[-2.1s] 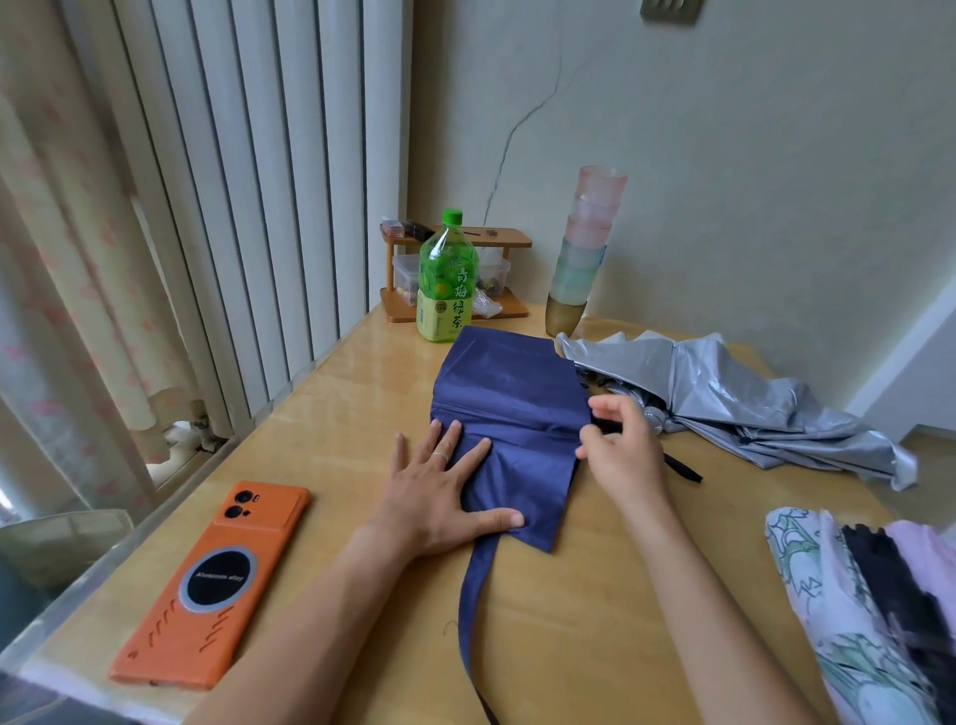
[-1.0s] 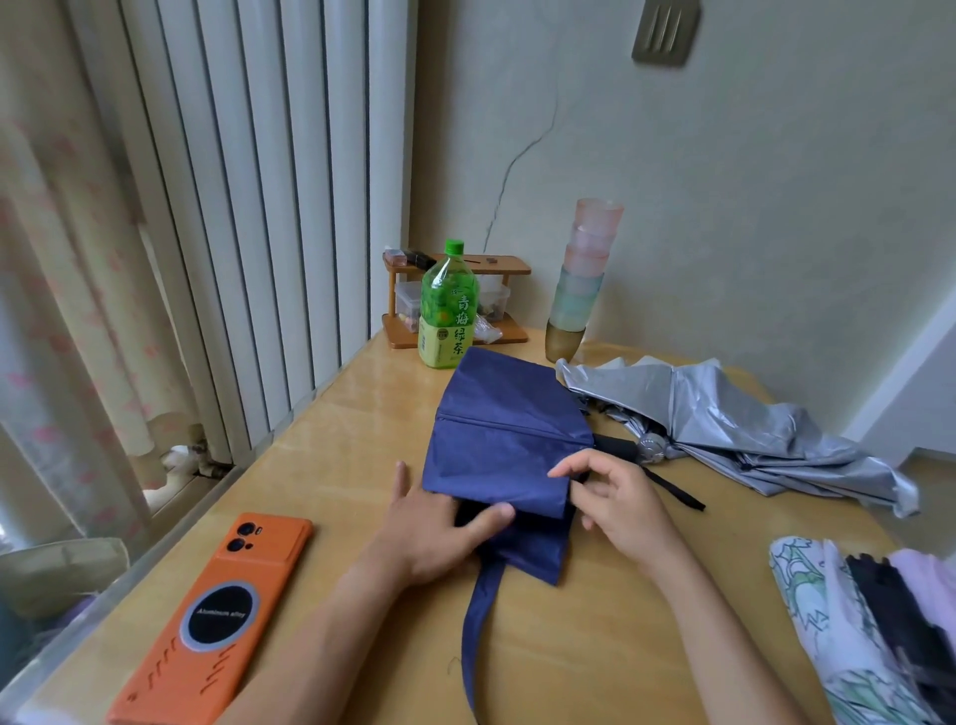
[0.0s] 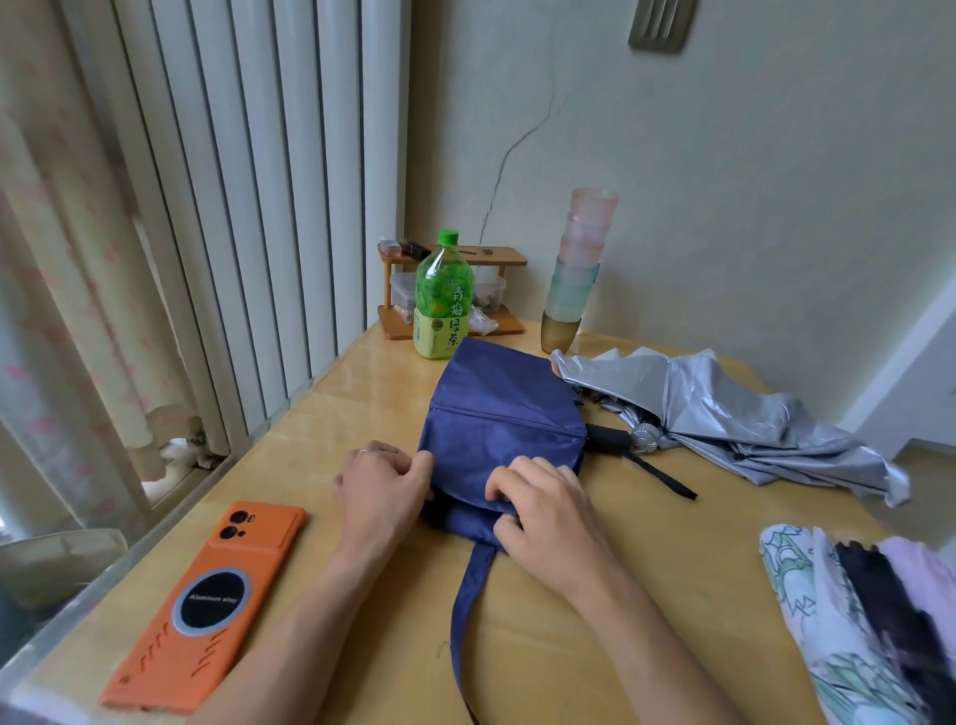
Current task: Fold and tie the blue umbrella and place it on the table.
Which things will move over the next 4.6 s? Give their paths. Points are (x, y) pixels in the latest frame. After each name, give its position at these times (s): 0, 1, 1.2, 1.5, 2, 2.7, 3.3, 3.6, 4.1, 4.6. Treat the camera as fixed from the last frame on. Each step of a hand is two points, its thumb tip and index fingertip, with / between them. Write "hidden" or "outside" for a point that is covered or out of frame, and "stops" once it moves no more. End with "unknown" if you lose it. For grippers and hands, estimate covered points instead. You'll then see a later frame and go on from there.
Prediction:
left hand: (418, 458)/(428, 496) (488, 490)/(487, 439) (509, 506)/(488, 447) (510, 508)/(490, 447) (509, 510)/(488, 448) (405, 416)/(454, 456) (425, 464)/(429, 492) (417, 470)/(418, 492) (424, 485)/(484, 429) (475, 473)/(465, 425)
right hand: (518, 520)/(500, 508) (499, 511)/(509, 511) (522, 480)/(518, 481) (564, 421)/(578, 397) (542, 389)/(544, 404) (567, 466)/(555, 478) (536, 519)/(582, 519) (536, 520)/(556, 546) (497, 468)/(493, 431) (479, 496)/(483, 458)

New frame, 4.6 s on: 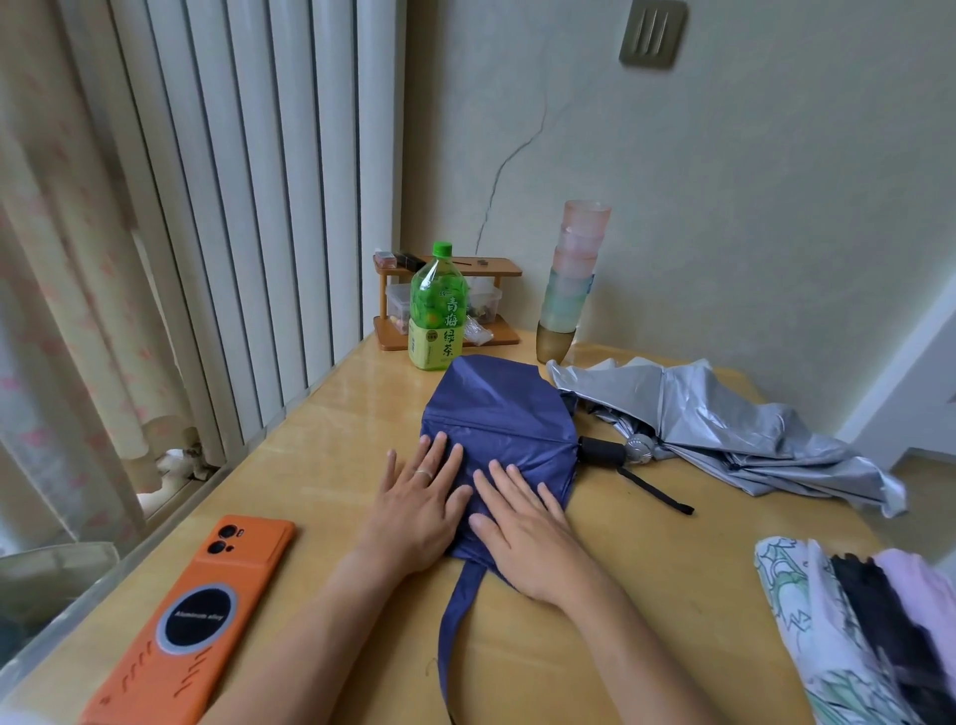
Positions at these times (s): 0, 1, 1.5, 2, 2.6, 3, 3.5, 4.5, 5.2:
left hand: (466, 486)/(458, 437) (493, 509)/(463, 443) (488, 509)/(461, 441) (410, 470)/(417, 460) (410, 473)/(409, 509) (405, 477)/(412, 497) (405, 486)/(402, 497) (496, 517)/(489, 456) (495, 514)/(489, 454)
right hand: (471, 508)/(476, 470) (528, 396)/(532, 403) (517, 499)/(531, 516) (505, 536)/(515, 543) (517, 545)/(528, 550) (527, 523)/(560, 544) (529, 477)/(531, 438) (504, 524)/(528, 480) (527, 362)/(546, 370)

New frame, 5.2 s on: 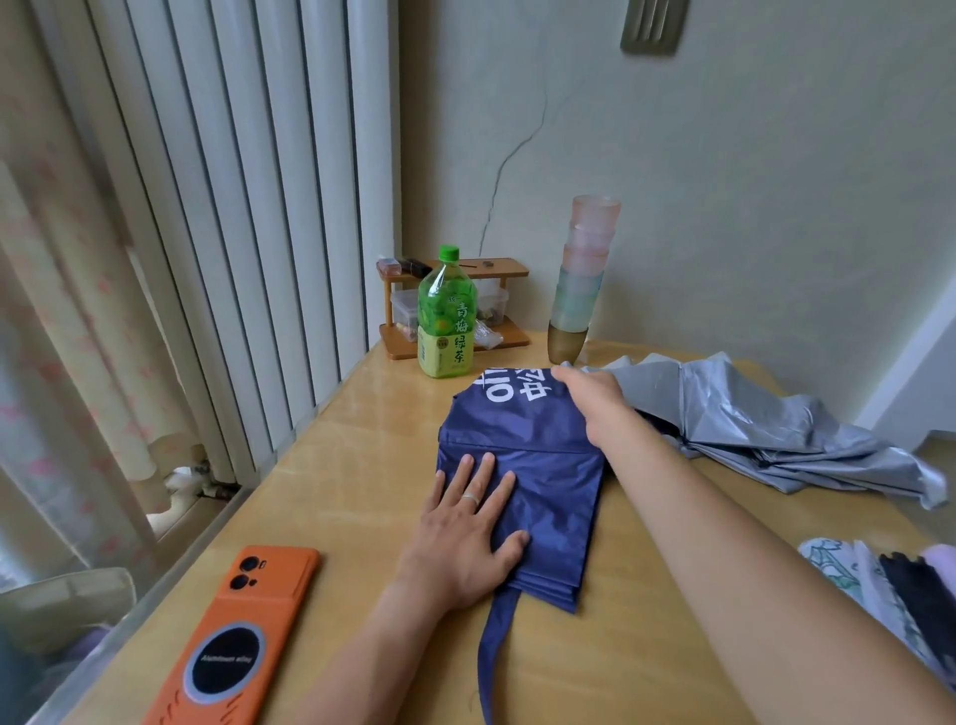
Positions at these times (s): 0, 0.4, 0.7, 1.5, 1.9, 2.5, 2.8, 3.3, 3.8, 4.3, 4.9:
left hand: (525, 530)/(512, 465) (522, 530)/(512, 470) (468, 494)/(468, 475) (464, 488)/(484, 451) (477, 457)/(478, 474) (462, 452)/(448, 459) (457, 445)/(457, 492) (452, 452)/(449, 457) (437, 455)/(439, 449) (446, 492)/(435, 478) (434, 477)/(433, 467)
right hand: (545, 367)/(563, 373) (534, 393)/(589, 361) (571, 507)/(554, 478) (562, 522)/(553, 526) (590, 495)/(589, 469) (598, 484)/(605, 474) (600, 486)/(610, 467) (568, 517)/(597, 448) (598, 512)/(581, 496) (561, 563)/(564, 560) (580, 545)/(567, 536)

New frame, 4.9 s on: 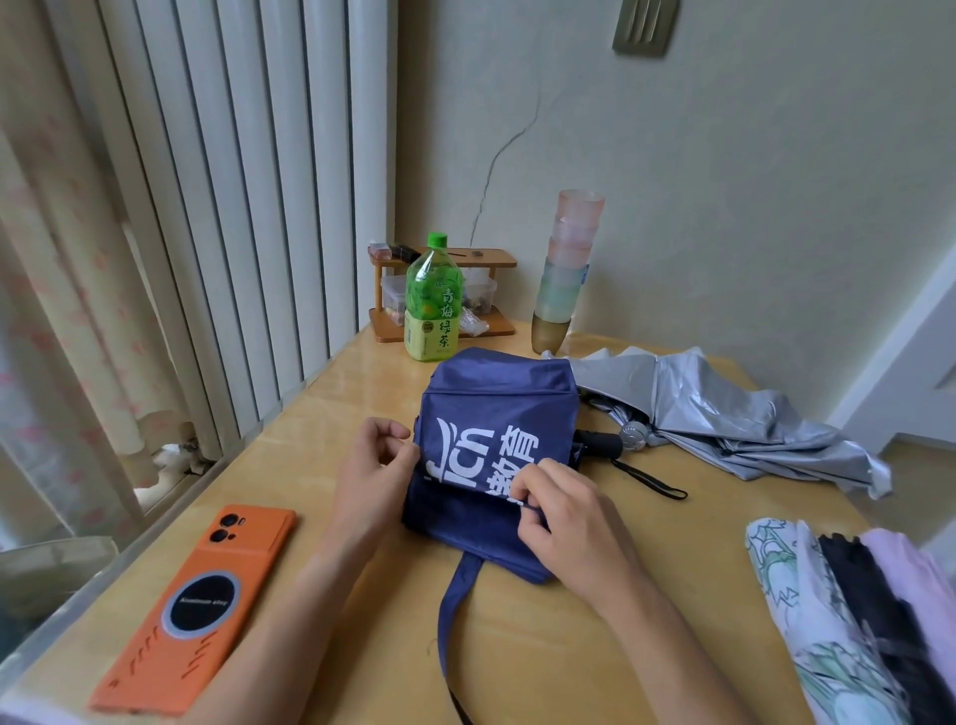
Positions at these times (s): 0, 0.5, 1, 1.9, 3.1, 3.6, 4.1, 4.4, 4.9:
left hand: (409, 448)/(408, 438) (472, 478)/(491, 430) (507, 520)/(492, 447) (503, 519)/(487, 449) (425, 464)/(449, 433) (450, 452)/(428, 479) (425, 435)/(420, 478) (424, 443)/(399, 481) (427, 442)/(422, 476)
right hand: (542, 514)/(529, 505) (520, 544)/(507, 549) (551, 449)/(547, 450) (534, 425)/(540, 429) (529, 483)/(528, 506) (530, 484)/(528, 505) (541, 485)/(567, 512) (543, 486)/(584, 514) (543, 513)/(563, 525)

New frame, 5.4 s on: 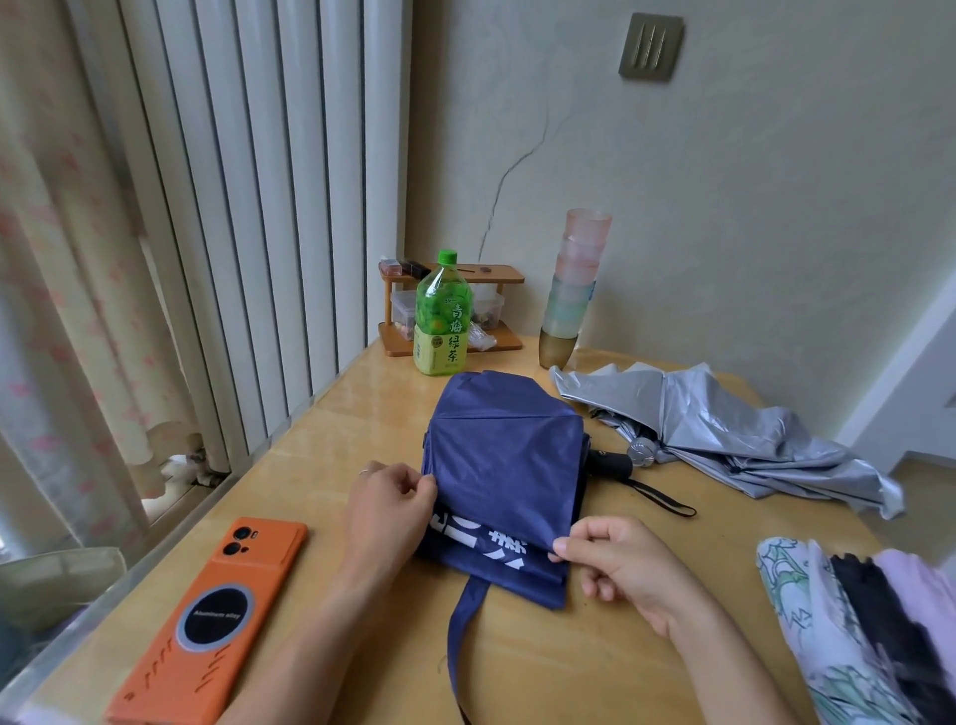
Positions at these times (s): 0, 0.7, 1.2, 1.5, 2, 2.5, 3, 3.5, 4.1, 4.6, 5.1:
blue folding umbrella: (502, 474) (503, 472) (504, 471) (503, 472) (505, 472) (501, 475) (506, 496) (504, 498) stops
left hand: (423, 475)/(424, 499) (514, 506)/(500, 445) (516, 509)/(509, 455) (514, 509)/(504, 469) (528, 518)/(512, 461) (521, 518)/(509, 456) (447, 479)/(462, 440) (447, 485)/(460, 437) (459, 483)/(458, 478) (458, 455)/(447, 466) (433, 430)/(439, 442)
right hand: (555, 544)/(563, 553) (552, 514)/(552, 526) (578, 435)/(578, 439) (577, 433)/(576, 435) (530, 385)/(539, 383) (529, 405)/(527, 373) (556, 501)/(538, 504) (548, 508)/(532, 514) (564, 498)/(547, 502) (550, 509)/(564, 478) (564, 503)/(563, 507)

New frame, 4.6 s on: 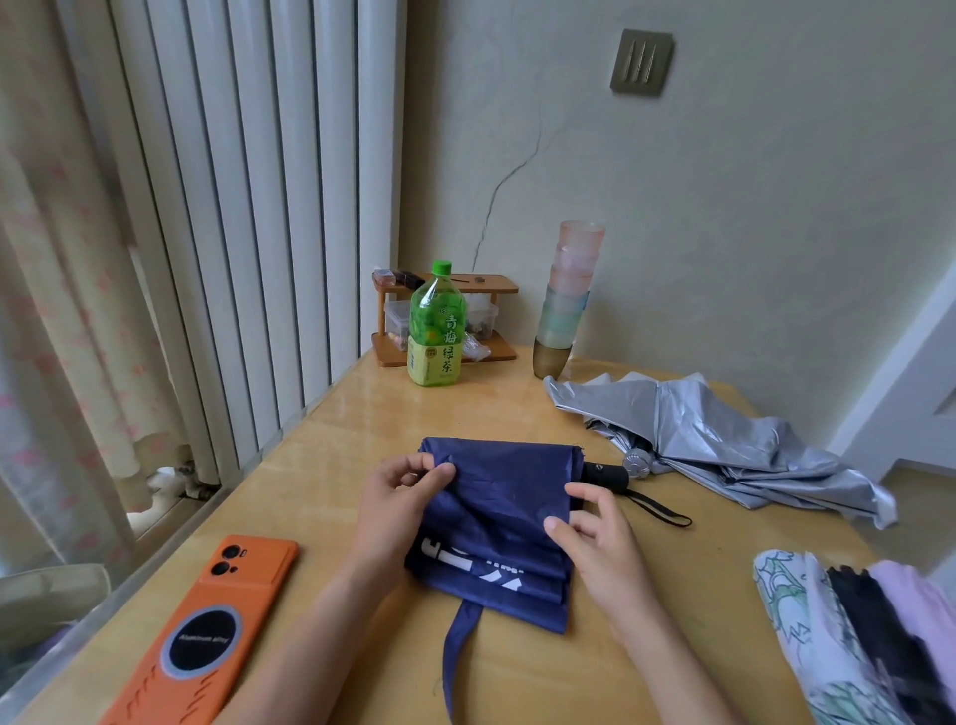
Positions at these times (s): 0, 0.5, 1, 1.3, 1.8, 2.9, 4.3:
left hand: (453, 468)/(442, 480) (428, 443)/(434, 456) (426, 462)/(437, 473) (418, 480)/(445, 455) (449, 469)/(450, 503) (476, 498)/(484, 468) (508, 564)/(496, 498)
right hand: (547, 523)/(560, 491) (561, 517)/(559, 521) (561, 518)/(562, 525) (558, 518)/(559, 527) (559, 518)/(559, 526) (568, 550)/(589, 564) (495, 464)/(510, 456)

